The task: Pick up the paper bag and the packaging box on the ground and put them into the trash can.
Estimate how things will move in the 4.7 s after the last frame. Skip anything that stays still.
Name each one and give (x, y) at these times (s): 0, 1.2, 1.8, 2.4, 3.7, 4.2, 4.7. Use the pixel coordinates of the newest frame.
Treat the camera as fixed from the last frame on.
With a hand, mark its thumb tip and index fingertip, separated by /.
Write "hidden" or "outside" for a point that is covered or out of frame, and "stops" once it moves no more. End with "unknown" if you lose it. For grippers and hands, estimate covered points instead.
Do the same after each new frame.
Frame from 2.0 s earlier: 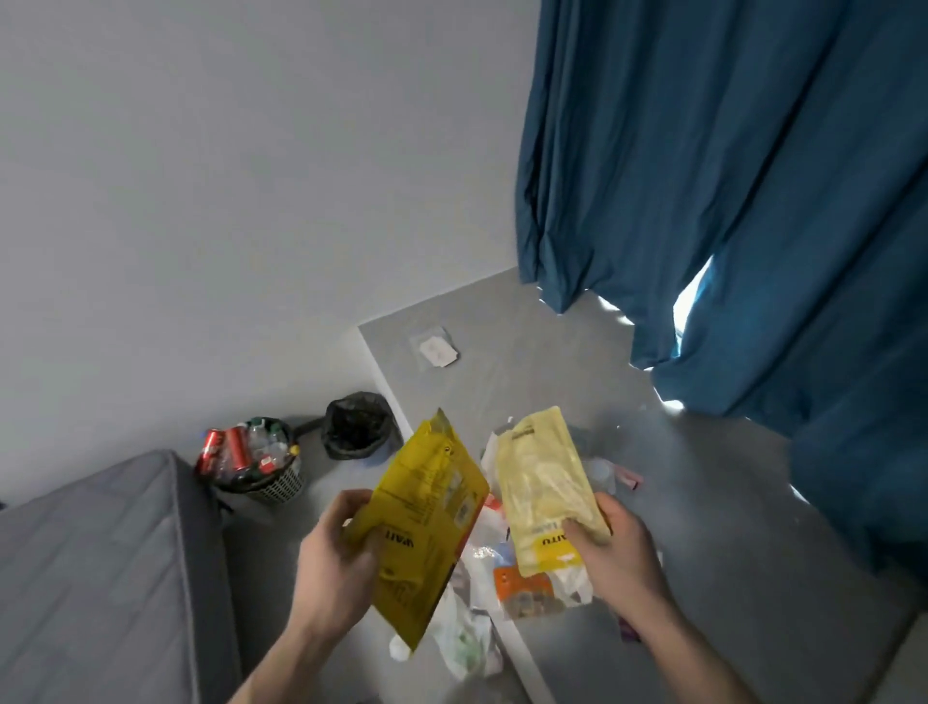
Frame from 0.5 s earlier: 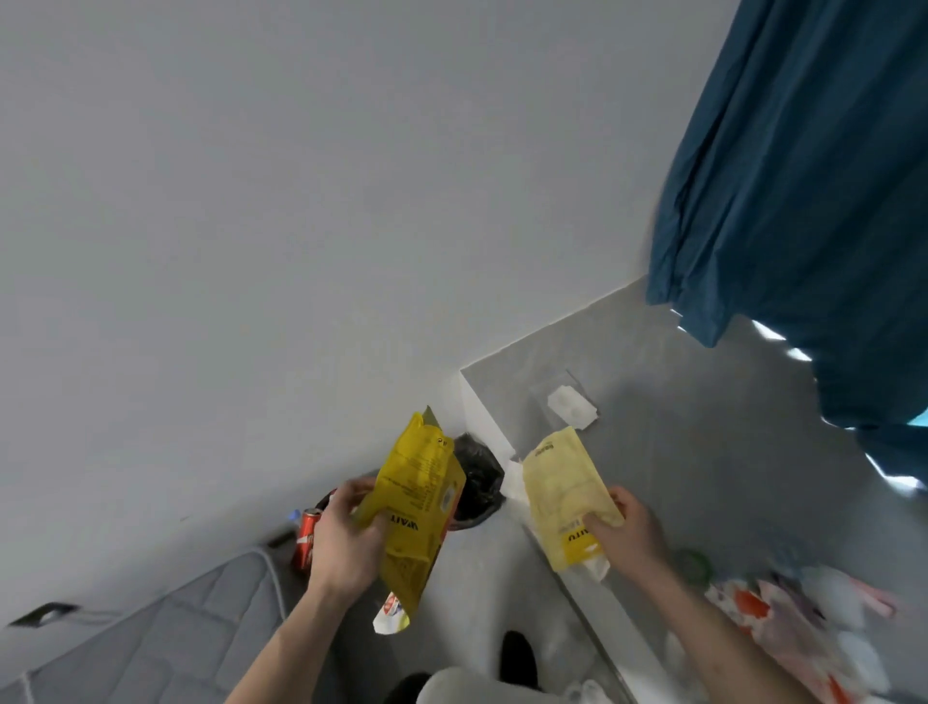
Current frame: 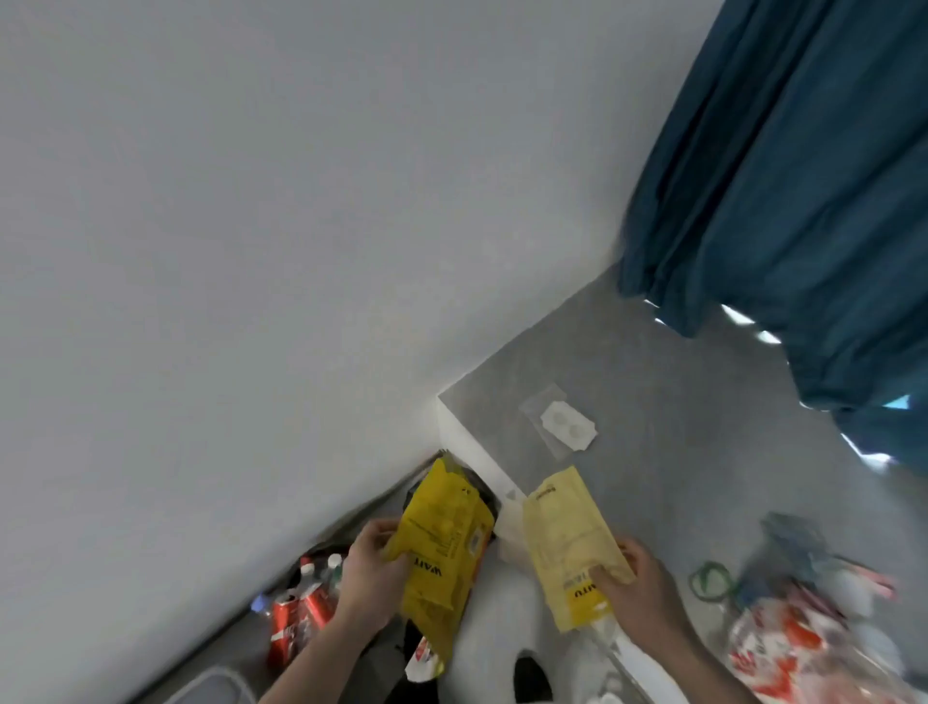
dark yellow packaging bag: (442, 552) (452, 507) (430, 502) (430, 502) hidden hidden hidden
pale yellow packaging bag with white paper: (570, 546) (499, 516) (471, 510) (441, 533) (442, 514) stops
left hand: (404, 562)/(409, 532) (437, 518)/(423, 500) (423, 543)/(424, 532) (412, 527)/(412, 516) (402, 541)/(405, 539) (409, 546)/(412, 536) (409, 498)/(410, 460)
right hand: (591, 573)/(598, 552) (509, 530)/(515, 518) (481, 521)/(483, 511) (442, 540)/(445, 510) (451, 531)/(456, 540) (463, 540)/(468, 522) (516, 534)/(527, 501)

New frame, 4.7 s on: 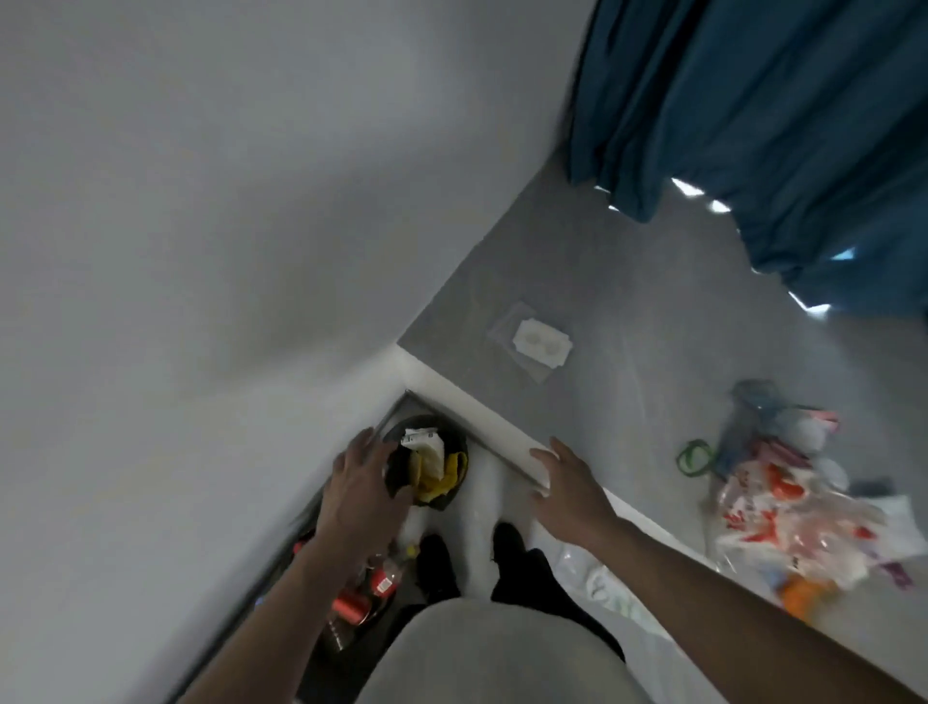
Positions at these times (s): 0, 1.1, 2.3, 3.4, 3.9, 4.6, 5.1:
white card with blue and orange wrappers: (819, 584) (819, 584) (819, 584) (819, 584) (819, 584) (817, 562) (834, 581)
white barcode pouch with purple wrapper: (887, 530) (887, 530) (887, 530) (887, 530) (887, 530) (873, 527) outside
left hand: (411, 485)/(398, 439) outside/(757, 639) outside outside outside/(875, 594) (837, 561)/(766, 565) (853, 583)/(802, 558)
right hand: (534, 487)/(535, 447) outside outside outside outside (886, 550)/(891, 558) outside

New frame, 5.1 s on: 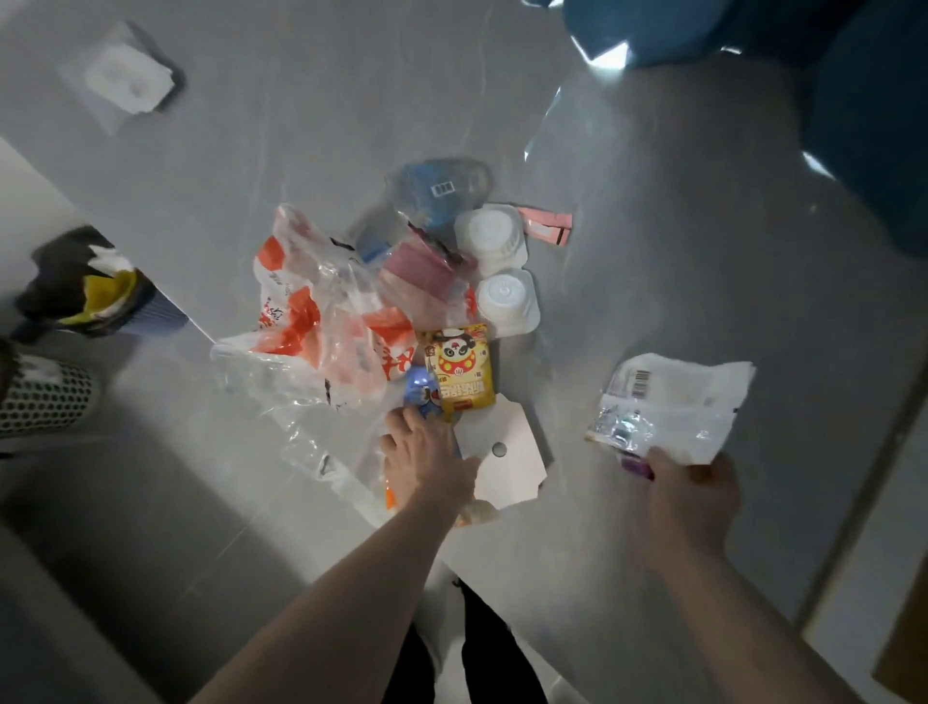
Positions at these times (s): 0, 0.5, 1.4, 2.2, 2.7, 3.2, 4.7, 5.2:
white card with blue and orange wrappers: (486, 454) (487, 473) (487, 476) (515, 487) (474, 504) (450, 554) hidden hidden
white barcode pouch with purple wrapper: (673, 408) (471, 355) (476, 356) (583, 397) (569, 445) (606, 473) outside outside
yellow panda snack packet: (460, 367) hidden hidden (488, 382) (483, 447) stops
left hand: (486, 452)/(426, 412) (480, 456)/(422, 408) (463, 470)/(451, 406) (486, 477)/(489, 463) (439, 503)/(442, 492) (412, 555)/(416, 533) unknown
right hand: (650, 459)/(666, 446) (479, 398)/(492, 368) (490, 393)/(505, 375) (577, 439)/(582, 452) (592, 478)/(618, 482) (620, 524)/(629, 518) outside outside

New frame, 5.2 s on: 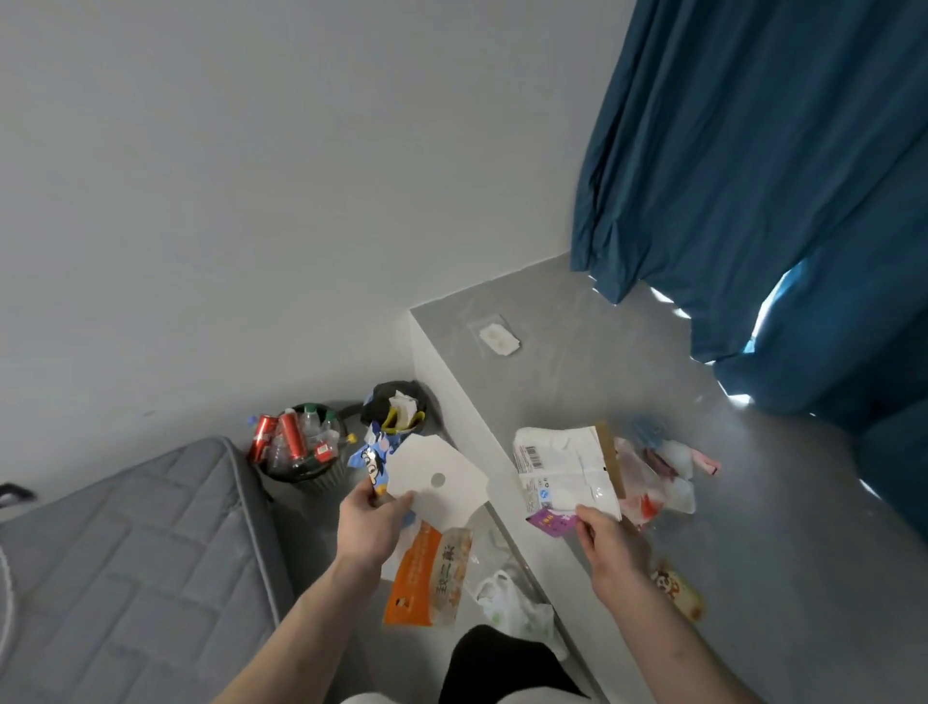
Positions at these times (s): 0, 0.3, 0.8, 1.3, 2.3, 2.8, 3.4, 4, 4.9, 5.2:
white card with blue and orange wrappers: (431, 491) (399, 446) (362, 373) (353, 322) (393, 370) (406, 403) (396, 393) stops
white barcode pouch with purple wrapper: (566, 470) (537, 428) (476, 340) (463, 316) (414, 372) (415, 393) (392, 392) (397, 404) (392, 410) (392, 410)
left hand: (410, 490)/(401, 493) (380, 441)/(369, 440) (346, 363)/(326, 367) (336, 313)/(331, 310) (384, 362)/(387, 358) (392, 392)/(390, 393) (368, 385)/(375, 377) (384, 423)/(397, 418) (359, 356)/(380, 351) (352, 333)/(370, 330)
right hand: (576, 514)/(583, 511) (541, 465)/(549, 465) (486, 367)/(489, 367) (467, 341)/(472, 341) (417, 387)/(420, 388) (418, 408)/(421, 407) (404, 402)/(403, 401) (404, 410)/(410, 406) (413, 374)/(425, 361) (408, 364)/(432, 350)

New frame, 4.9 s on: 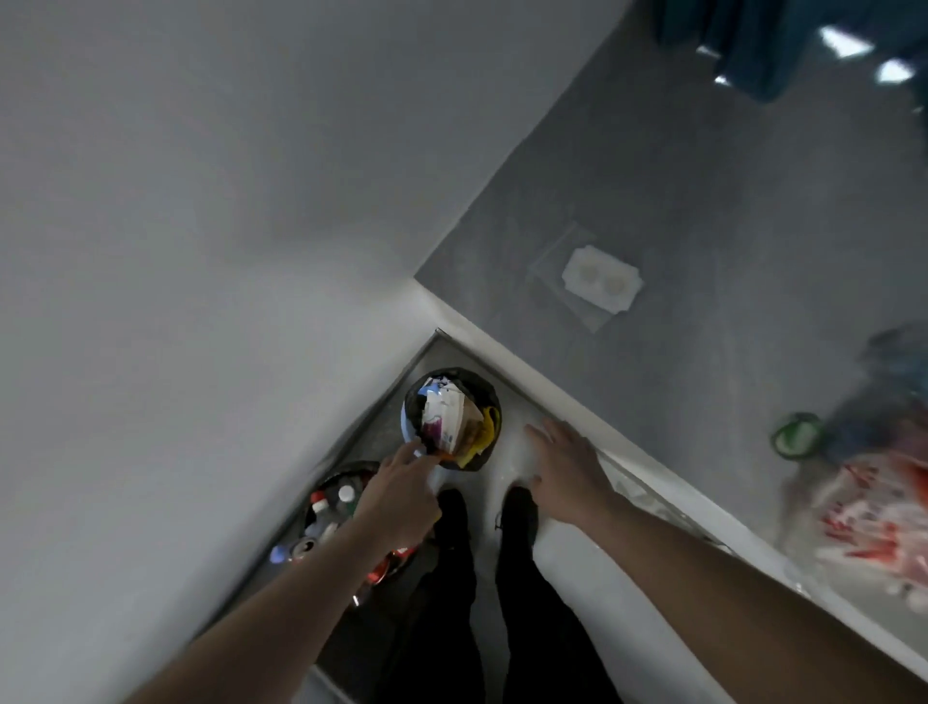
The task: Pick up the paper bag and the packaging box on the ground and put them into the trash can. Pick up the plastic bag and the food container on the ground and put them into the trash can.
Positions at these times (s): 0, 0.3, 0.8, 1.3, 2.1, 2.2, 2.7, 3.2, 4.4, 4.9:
white and orange plastic bag: (877, 515) (877, 515) (877, 515) (877, 515) (877, 515) (877, 515) (877, 515) (877, 515) (894, 529) (922, 542)
left hand: (425, 497)/(445, 447) (437, 578)/(453, 511) (455, 668)/(498, 559) outside outside outside outside outside (865, 622)/(893, 603) (879, 634)/(921, 614)
right hand: (533, 473)/(532, 421) (592, 576)/(608, 494) outside/(760, 651) outside outside outside outside outside outside outside

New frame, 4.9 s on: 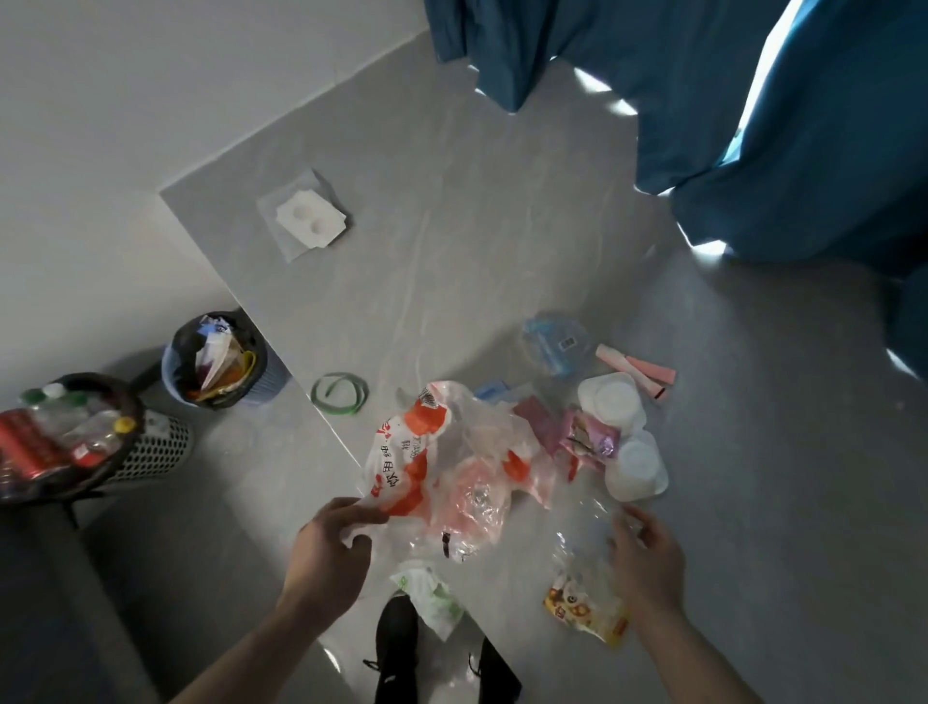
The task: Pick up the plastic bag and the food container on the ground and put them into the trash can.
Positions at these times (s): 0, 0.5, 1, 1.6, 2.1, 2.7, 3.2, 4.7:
white and orange plastic bag: (447, 469) (444, 466) (443, 463) (444, 490) (407, 648) outside outside outside
clear and pink plastic packaging: (538, 424) (534, 426) (530, 429) (590, 485) outside outside outside outside
left hand: (354, 542)/(390, 523) (360, 538)/(394, 520) (360, 539)/(394, 516) (342, 581)/(386, 557) outside outside outside outside

